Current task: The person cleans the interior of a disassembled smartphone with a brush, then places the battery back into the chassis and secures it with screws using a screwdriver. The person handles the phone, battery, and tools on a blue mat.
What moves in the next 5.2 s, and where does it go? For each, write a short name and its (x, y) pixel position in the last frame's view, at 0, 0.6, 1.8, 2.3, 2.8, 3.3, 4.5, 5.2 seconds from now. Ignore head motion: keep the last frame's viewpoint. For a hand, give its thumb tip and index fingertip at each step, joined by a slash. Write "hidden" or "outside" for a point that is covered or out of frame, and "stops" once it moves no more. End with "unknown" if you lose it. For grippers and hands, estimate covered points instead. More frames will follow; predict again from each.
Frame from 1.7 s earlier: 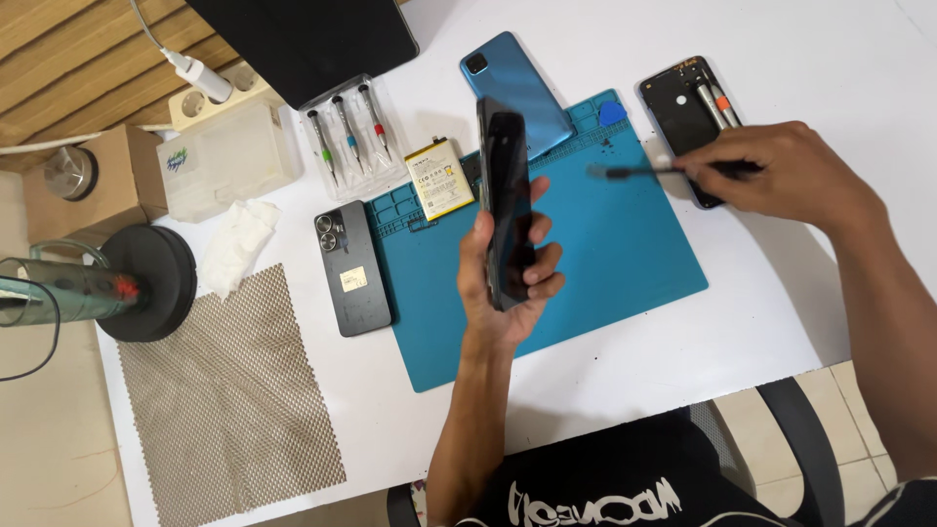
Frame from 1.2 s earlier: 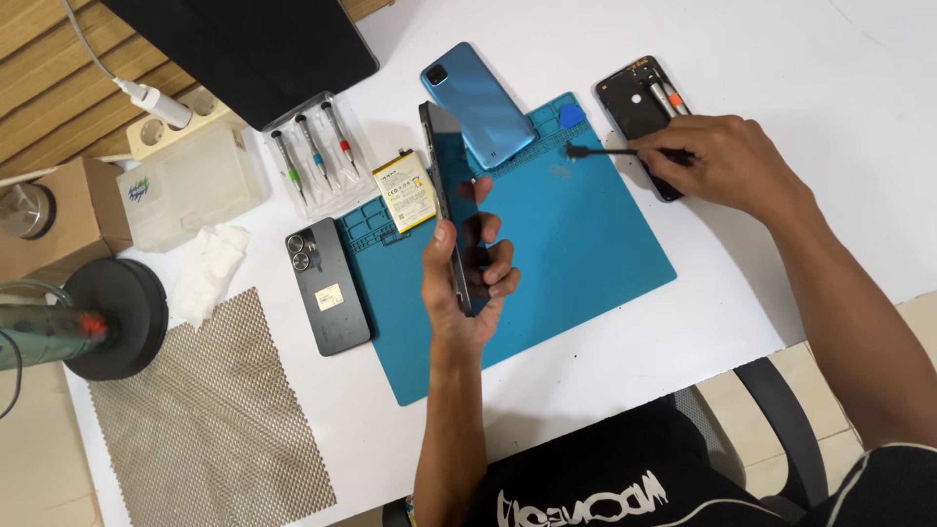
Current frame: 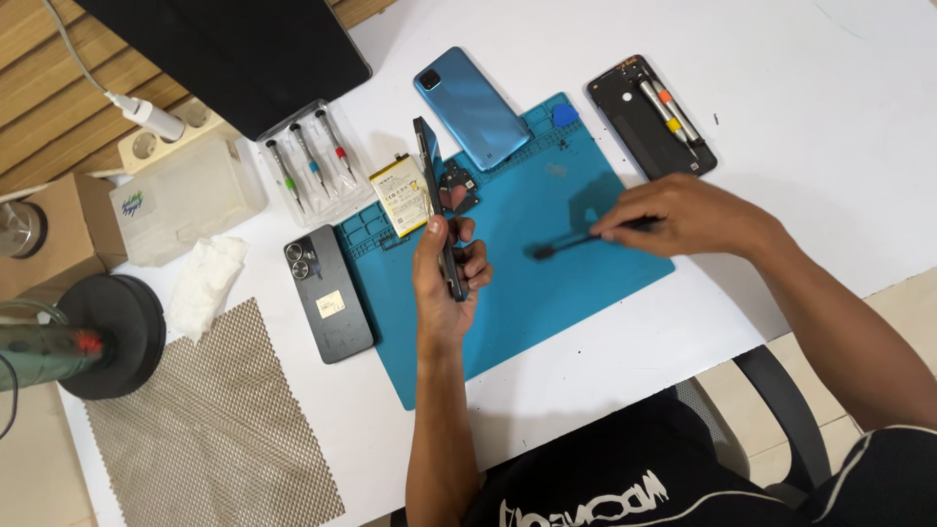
black cleaning brush: (603, 234) (581, 255) (590, 211) (632, 174) (654, 133) (647, 141) (618, 217) (642, 155)
right hand: (614, 238)/(602, 231) (587, 263)/(572, 254) (601, 225)/(581, 217) (638, 185)/(623, 171) (669, 147)/(661, 135) (652, 156)/(649, 141) (630, 232)/(614, 219) (649, 166)/(643, 155)

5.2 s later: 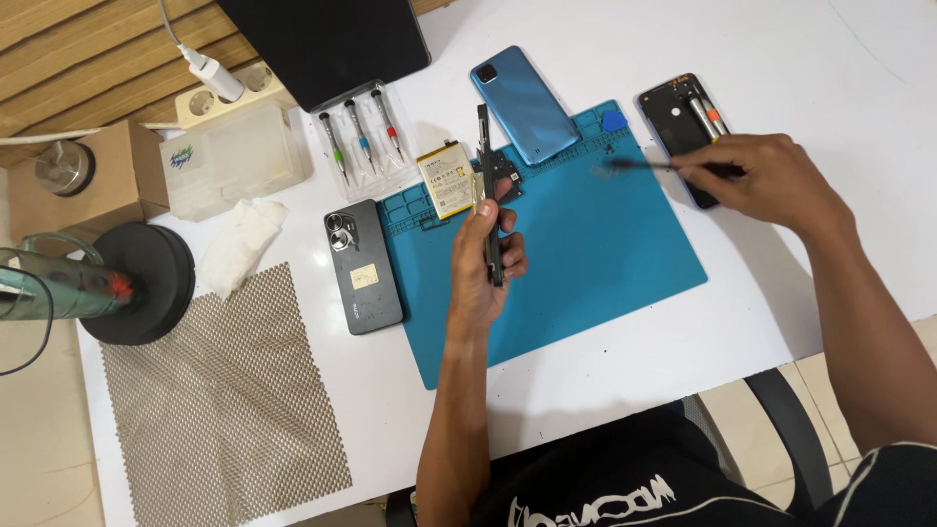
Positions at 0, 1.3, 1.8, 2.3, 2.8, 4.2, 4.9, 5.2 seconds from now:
disassembled smartphone chassis: (490, 195) (485, 194) (503, 196) (524, 190) (543, 190) (541, 191) (539, 188) (514, 175)
black cleaning brush: (685, 167) (653, 196) (631, 203) (649, 206) stops
left hand: (484, 206)/(511, 185) (480, 205)/(499, 180) (521, 215)/(508, 188) (521, 206)/(501, 173) (522, 209)/(517, 180) (526, 221)/(517, 180) (534, 225)/(512, 176) (524, 221)/(492, 179)
right hand: (689, 180)/(684, 168) (656, 210)/(640, 187) (627, 209)/(629, 194) (550, 184)/(540, 175) (559, 195)/(555, 160) (543, 232)/(553, 154) (553, 218)/(549, 157) (556, 206)/(549, 184)

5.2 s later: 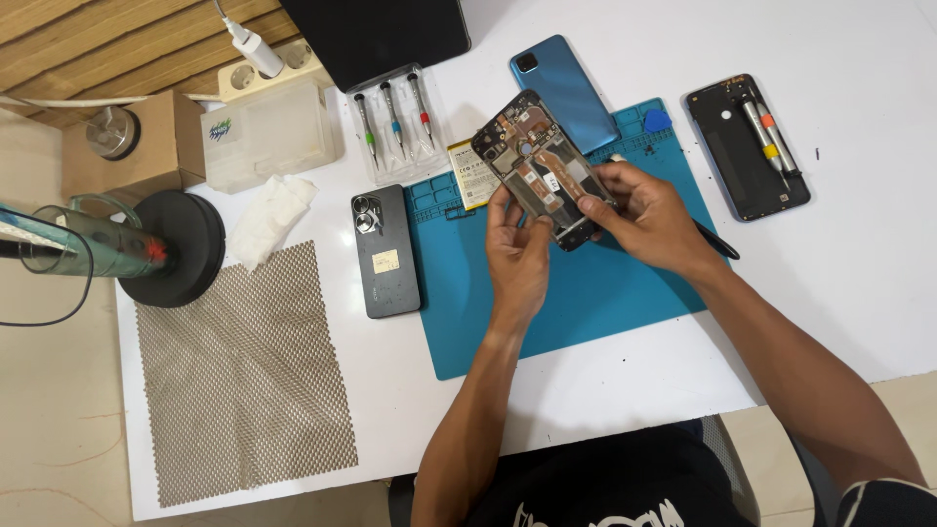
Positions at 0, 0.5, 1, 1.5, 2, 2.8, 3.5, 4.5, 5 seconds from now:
disassembled smartphone chassis: (543, 170) (548, 167) (548, 167) (573, 191) (575, 193) (594, 191) (617, 199) (631, 171) (631, 171)
left hand: (548, 218)/(521, 172) (552, 217)/(518, 168) (543, 217)/(519, 168) (533, 215)/(532, 170) (546, 219)/(543, 173) (592, 232)/(568, 178) (616, 239)/(603, 186) (619, 231)/(607, 197) (603, 225)/(595, 197)
right hand: (584, 205)/(579, 182) (586, 198)/(582, 175) (584, 201)/(581, 180) (584, 210)/(578, 178) (603, 178)/(623, 130) (575, 208)/(599, 146) (615, 187)/(613, 141) (662, 151)/(641, 113) (647, 159)/(645, 116)

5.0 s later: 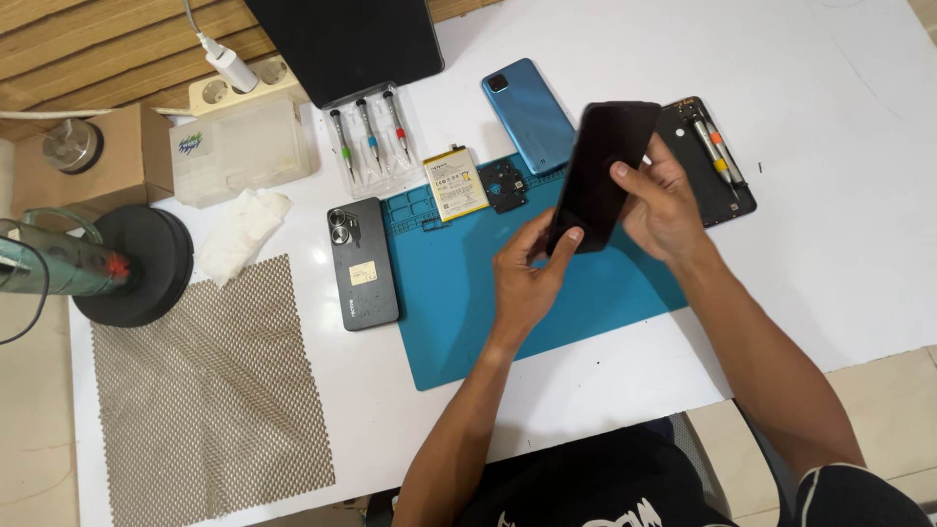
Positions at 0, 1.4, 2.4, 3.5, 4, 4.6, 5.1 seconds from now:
disassembled smartphone chassis: (602, 179) (507, 254) stops
white and yellow phone battery: (455, 184) (455, 184) (449, 172) (505, 233) (498, 252) stops
left hand: (577, 230)/(569, 204) (495, 298)/(462, 251) (465, 171)/(422, 157) (497, 232)/(490, 198) (489, 291)/(480, 245) (487, 285)/(482, 238) (492, 288)/(491, 230)
right hand: (616, 168)/(613, 129) (548, 291)/(543, 214) (544, 289)/(539, 208) (535, 239)/(524, 212) (539, 232)/(540, 212) (549, 229)/(541, 216) (557, 243)/(536, 220)

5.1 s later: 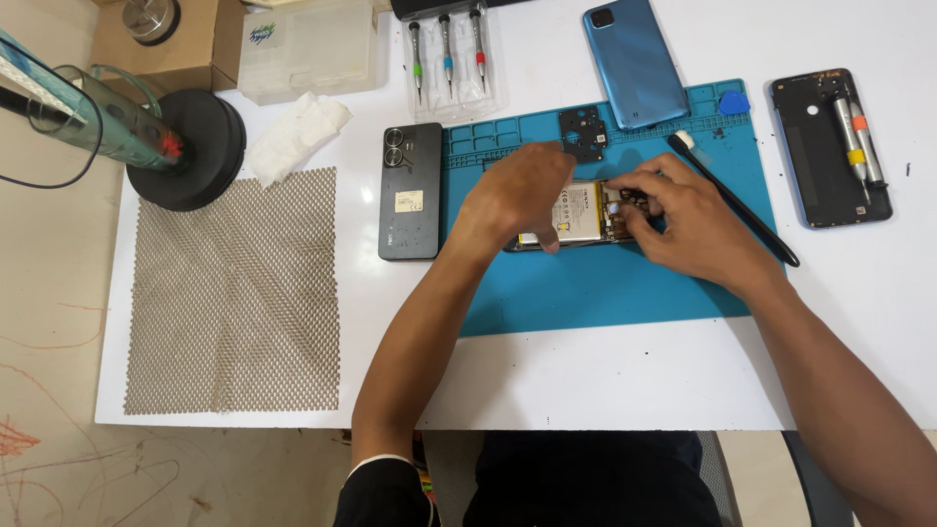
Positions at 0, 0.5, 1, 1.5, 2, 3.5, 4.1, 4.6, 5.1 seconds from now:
left hand: (545, 254)/(559, 191) (545, 235)/(561, 187) (559, 205)/(604, 201) (574, 193)/(611, 193) (594, 188)/(605, 188) (597, 188)/(586, 193) (611, 210)/(608, 212) (581, 219)/(605, 221) (553, 184)/(569, 184)

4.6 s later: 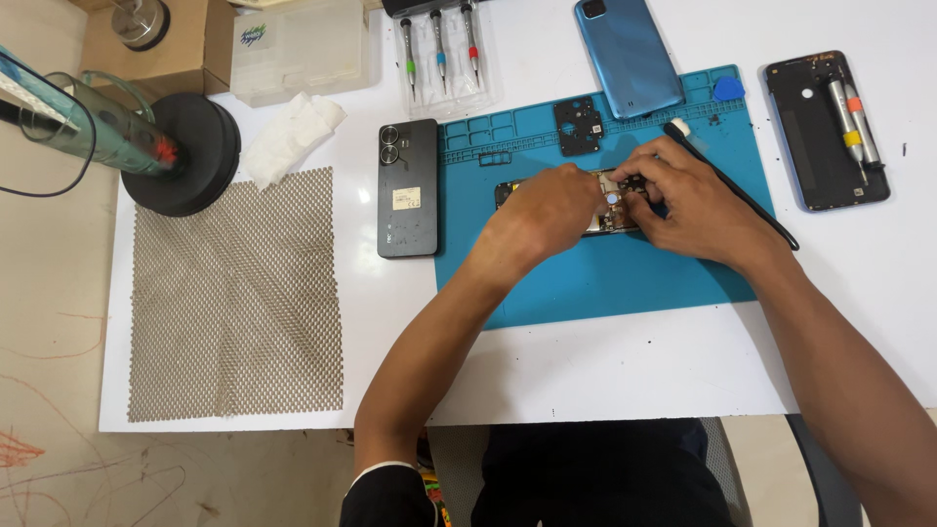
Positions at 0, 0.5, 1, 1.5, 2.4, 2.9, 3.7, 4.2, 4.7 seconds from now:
black motherboard cover plate: (577, 126) (577, 126) (577, 126) (567, 128) (593, 167) (611, 191) stops
left hand: (575, 211)/(599, 212) (546, 177)/(562, 176) (585, 165)/(568, 84) (578, 166)/(560, 78) (591, 209)/(594, 121) (611, 239)/(606, 162) (611, 233)/(602, 157) stops
right hand: (629, 206)/(616, 184) (629, 205)/(617, 182) (622, 196)/(620, 178) (615, 247)/(624, 163) (609, 244)/(621, 147) (613, 267)/(623, 139) (620, 241)/(616, 168) (628, 233)/(620, 176) (629, 231)/(622, 177)

